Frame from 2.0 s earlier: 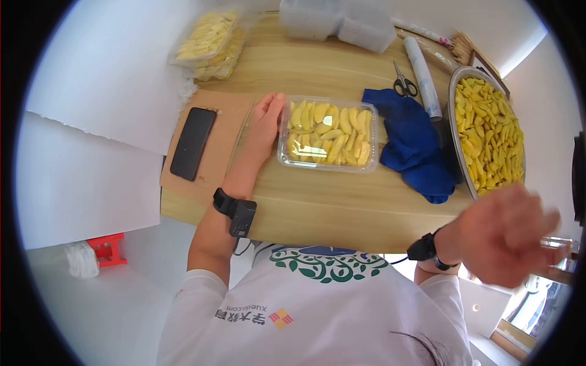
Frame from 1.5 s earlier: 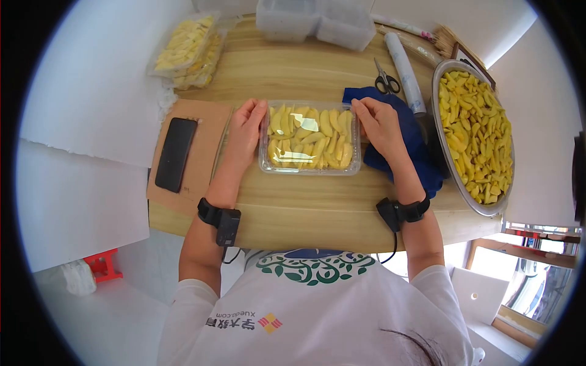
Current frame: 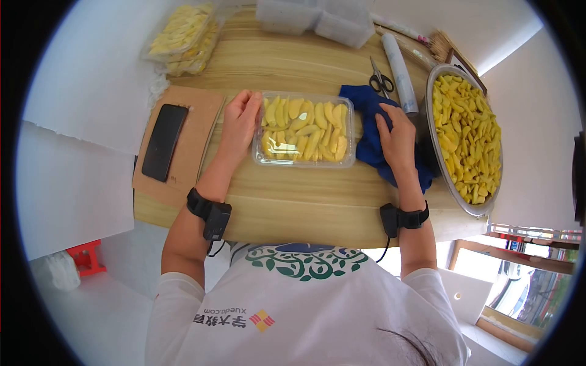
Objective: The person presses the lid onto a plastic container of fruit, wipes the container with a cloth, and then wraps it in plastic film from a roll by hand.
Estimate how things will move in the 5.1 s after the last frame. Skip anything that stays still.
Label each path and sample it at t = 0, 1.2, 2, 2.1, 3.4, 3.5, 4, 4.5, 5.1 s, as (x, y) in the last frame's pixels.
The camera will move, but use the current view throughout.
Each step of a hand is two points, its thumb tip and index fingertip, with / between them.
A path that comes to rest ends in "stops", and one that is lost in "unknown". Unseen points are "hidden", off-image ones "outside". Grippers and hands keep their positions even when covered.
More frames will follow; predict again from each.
clear lidded container of yellow fruit slices: (304, 130) (305, 130) (301, 130) (301, 131) (322, 126) (321, 127) (317, 126) (303, 117) (304, 117)
blue cloth: (383, 137) (358, 169) (328, 135) (339, 146) (332, 179) (338, 180) (378, 174) (386, 165) (385, 171)
left hand: (262, 92)/(262, 108) (264, 96)/(265, 109) (264, 95)/(267, 106) (264, 94)/(265, 107) (272, 100)/(276, 110) (272, 100)/(274, 114) (273, 96)/(273, 111) (259, 88)/(260, 101) unknown
right hand: (380, 117)/(385, 104) (361, 138)/(363, 119) (300, 128)/(281, 101) (317, 119)/(306, 91) (310, 194)/(291, 177) (322, 198)/(306, 184) (394, 159)/(400, 143) (398, 159)/(388, 146) (380, 171)/(374, 159)

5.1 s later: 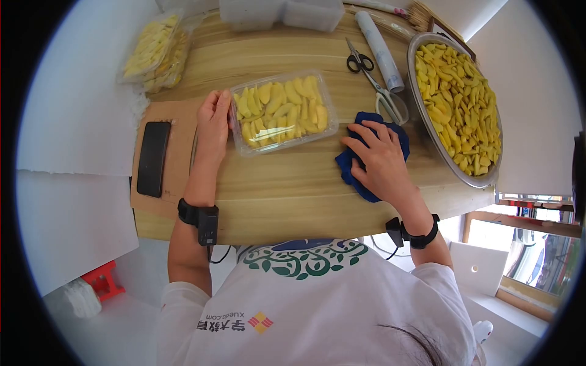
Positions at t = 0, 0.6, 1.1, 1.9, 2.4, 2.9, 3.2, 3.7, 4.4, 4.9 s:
blue cloth: (372, 155) (393, 161) (414, 158) (415, 146) stops
right hand: (367, 155)/(359, 143) (374, 141)/(367, 122) (385, 144)/(374, 124) (349, 73)/(347, 66) (378, 68)/(390, 50) (381, 73)/(388, 49) (385, 68)/(394, 44) (354, 80)/(351, 77) (353, 75)/(350, 71) (354, 80)/(351, 77)

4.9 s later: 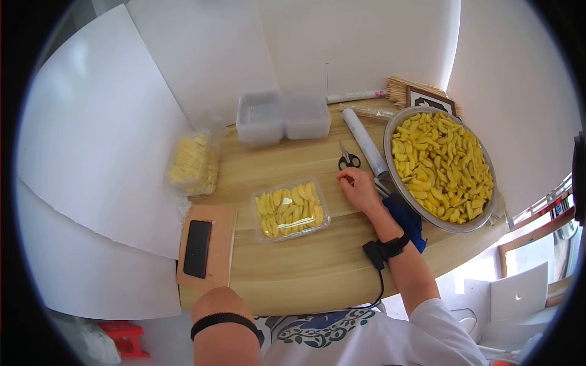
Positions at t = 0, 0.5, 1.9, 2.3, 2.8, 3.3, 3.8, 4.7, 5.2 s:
roll of plastic film: (366, 142) (366, 142) (366, 142) (366, 142) (364, 141) (363, 142) (362, 140) (355, 124) (348, 117)
right hand: (347, 179)/(344, 177) (346, 179)/(344, 177) (347, 176)/(344, 174) (362, 167)/(359, 159) (364, 169)/(366, 149) (370, 167)/(366, 150) (371, 168)/(368, 149) (365, 156)/(371, 140) (361, 161)/(352, 146)

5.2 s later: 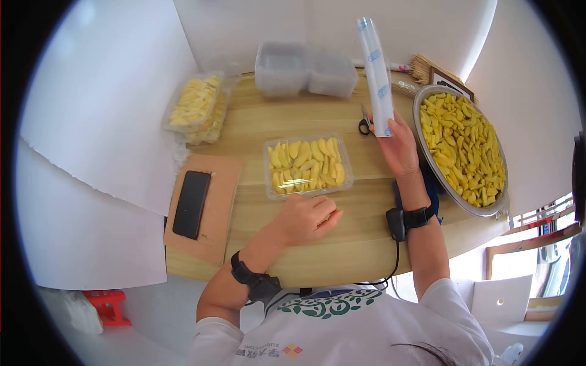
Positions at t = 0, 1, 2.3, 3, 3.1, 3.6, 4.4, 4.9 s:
roll of plastic film: (378, 78) (347, 121) (342, 169) (347, 169) (346, 169) (345, 175) (339, 176) (345, 174)
left hand: (339, 212)/(333, 214) (332, 191)/(334, 185) (336, 202)/(329, 173) (325, 190)/(324, 191) (323, 190)/(322, 191) (321, 184)/(323, 190) (329, 189)/(321, 192) (301, 168)/(302, 169)
right hand: (395, 120)/(385, 105) (379, 183)/(355, 151) (345, 202)/(347, 170) (339, 196)/(349, 168) (342, 192)/(349, 168) (352, 184)/(343, 170) (337, 206)/(339, 174) (346, 203)/(342, 172)

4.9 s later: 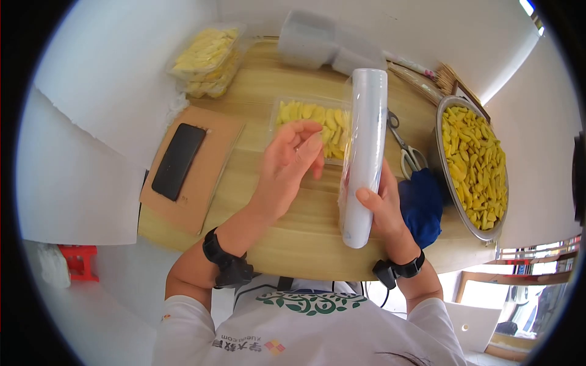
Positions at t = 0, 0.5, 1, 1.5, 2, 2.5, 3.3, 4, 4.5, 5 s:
roll of plastic film: (365, 157) (344, 165) (334, 170) (373, 154) (384, 150) (393, 151) (401, 152) (411, 151) stops
left hand: (320, 139)/(320, 140) (298, 130)/(302, 140) (281, 116)/(290, 133) (300, 123)/(306, 128) (344, 169)/(340, 181) (362, 194)/(356, 200) (356, 182)/(359, 186) (351, 188)/(353, 186) (350, 189)/(351, 187) (356, 178)/(355, 178)
right hand: (360, 191)/(359, 156) (341, 201)/(346, 164) (330, 207)/(338, 165) (370, 183)/(363, 153) (379, 167)/(376, 145) (395, 160)/(383, 137) (409, 154)/(392, 132) (419, 149)/(404, 128) (420, 151)/(406, 128) (419, 154)/(404, 129)

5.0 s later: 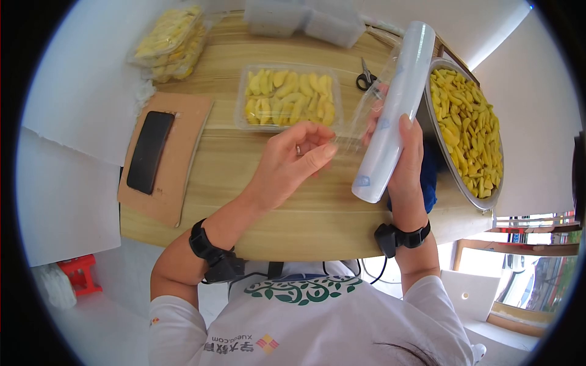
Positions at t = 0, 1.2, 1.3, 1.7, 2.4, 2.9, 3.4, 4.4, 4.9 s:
roll of plastic film: (399, 112) (412, 107) (417, 108) (359, 126) (363, 123) (350, 126) (353, 126) (337, 130) (333, 129)
left hand: (337, 147)/(337, 147) (336, 159)/(328, 151) (327, 151)/(322, 145) (315, 125)/(326, 128) (277, 103)/(281, 110) (304, 121)/(304, 123) (273, 99)/(280, 103) (263, 97)/(267, 98) (255, 96)/(266, 99)
right hand: (409, 115)/(389, 89) (425, 113)/(401, 85) (429, 113)/(403, 84) (374, 162)/(339, 113) (378, 146)/(348, 107) (360, 159)/(332, 118) (367, 163)/(335, 120) (350, 164)/(326, 128) (338, 166)/(327, 129)

